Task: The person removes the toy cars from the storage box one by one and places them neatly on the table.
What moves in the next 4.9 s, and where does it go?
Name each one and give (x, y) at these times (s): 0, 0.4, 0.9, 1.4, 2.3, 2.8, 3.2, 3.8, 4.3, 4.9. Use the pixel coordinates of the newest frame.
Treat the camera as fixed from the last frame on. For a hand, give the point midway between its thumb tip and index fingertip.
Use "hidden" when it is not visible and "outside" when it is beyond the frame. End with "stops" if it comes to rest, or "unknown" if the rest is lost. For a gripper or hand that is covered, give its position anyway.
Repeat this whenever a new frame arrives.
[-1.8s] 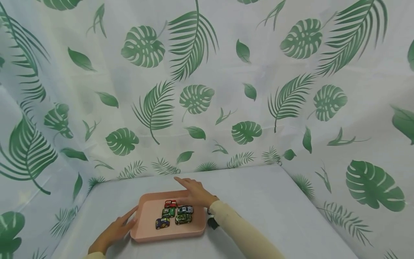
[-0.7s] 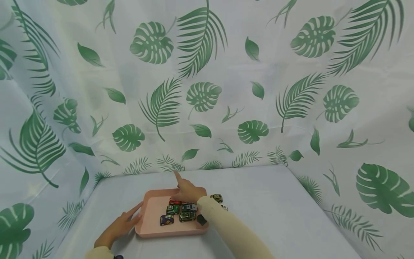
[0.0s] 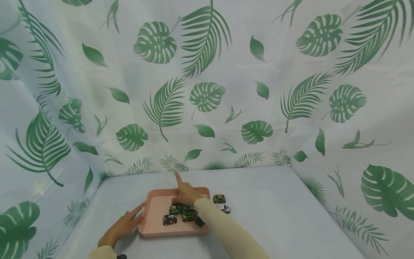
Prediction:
red toy car: (177, 201) (176, 201) (177, 201) (177, 199) (191, 193) (206, 189) (217, 188) (233, 192) (235, 196) (235, 197)
right hand: (180, 184) (180, 188) (182, 187) (185, 186) (198, 180) (213, 177) (224, 177) (238, 180) (241, 184) (240, 187)

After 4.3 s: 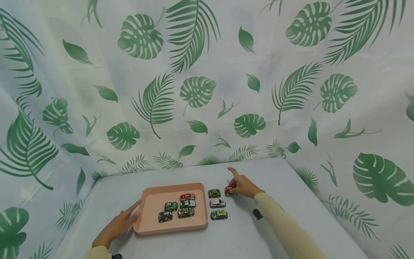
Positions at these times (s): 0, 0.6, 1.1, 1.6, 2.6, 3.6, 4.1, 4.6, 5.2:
right hand: (235, 179) (234, 181) (235, 181) (231, 173) (197, 171) (171, 183) (169, 193) stops

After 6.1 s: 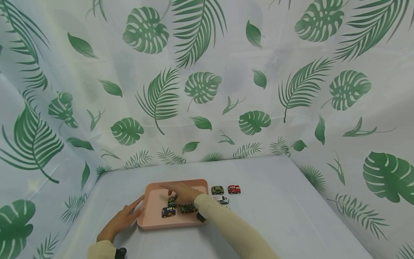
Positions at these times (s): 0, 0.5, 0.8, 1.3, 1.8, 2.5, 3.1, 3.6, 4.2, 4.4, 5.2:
green toy car: (173, 203) (174, 204) (172, 204) (173, 203) (173, 202) (178, 192) (197, 183) (214, 183) (228, 186) (231, 188) (236, 199)
right hand: (174, 192) (175, 191) (171, 195) (174, 196) (175, 196) (182, 187) (199, 177) (216, 177) (231, 179) (235, 180) (240, 192)

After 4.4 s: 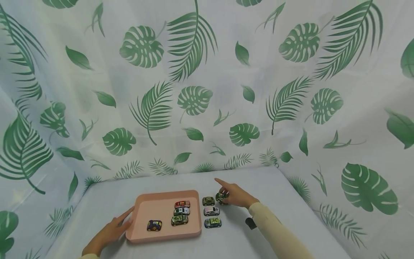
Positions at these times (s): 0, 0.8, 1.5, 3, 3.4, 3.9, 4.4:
green toy car: (222, 197) (227, 208) (227, 209) hidden (228, 210) stops
right hand: (225, 189) (231, 201) (231, 202) (199, 191) (181, 193) (165, 196) (158, 201)

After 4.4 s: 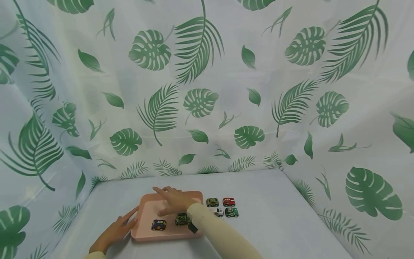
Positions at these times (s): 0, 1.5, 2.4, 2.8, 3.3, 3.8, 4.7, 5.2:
dark blue toy car: (158, 225) (157, 225) (158, 224) (160, 220) (167, 215) (176, 211) (199, 205) (218, 207)
right hand: (162, 200) (158, 216) (160, 215) (162, 212) (168, 208) (177, 204) (200, 197) (219, 199)

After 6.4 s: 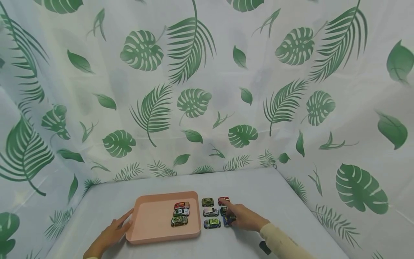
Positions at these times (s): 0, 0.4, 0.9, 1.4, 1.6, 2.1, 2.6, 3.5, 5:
right hand: (232, 213) (232, 214) (228, 207) (214, 191) (204, 187) (190, 177) (181, 179) (177, 193) (180, 195)

